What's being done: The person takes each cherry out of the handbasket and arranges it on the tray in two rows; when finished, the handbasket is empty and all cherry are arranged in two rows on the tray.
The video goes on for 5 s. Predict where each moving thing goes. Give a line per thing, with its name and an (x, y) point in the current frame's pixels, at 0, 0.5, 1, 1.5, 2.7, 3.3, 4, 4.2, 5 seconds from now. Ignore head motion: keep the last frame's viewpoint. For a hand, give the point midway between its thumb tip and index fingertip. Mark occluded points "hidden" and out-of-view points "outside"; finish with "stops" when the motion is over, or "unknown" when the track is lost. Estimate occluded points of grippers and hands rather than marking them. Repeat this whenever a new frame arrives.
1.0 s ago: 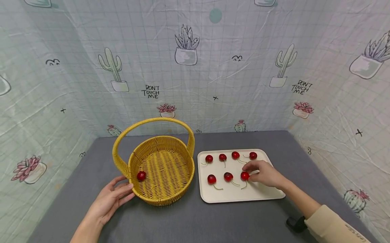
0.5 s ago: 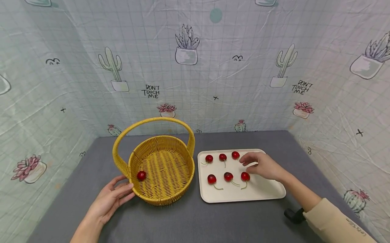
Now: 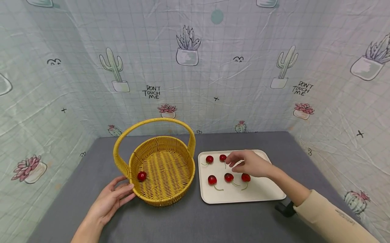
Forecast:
red cherry with green stem: (142, 176) (142, 176) (142, 176) (142, 176) (142, 176) (141, 178) (142, 187) (143, 187) (154, 181)
right hand: (228, 169) (207, 168) (189, 172) (173, 175) (147, 180) (141, 180) (142, 187) (142, 187) (153, 182)

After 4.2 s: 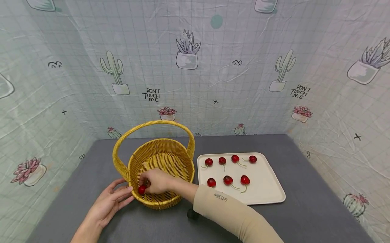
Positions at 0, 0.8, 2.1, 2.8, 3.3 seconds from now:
red cherry with green stem: (142, 190) (154, 183) (194, 177) (224, 181) (246, 175)
right hand: (141, 190) (152, 185) (192, 178) (223, 182) (245, 176)

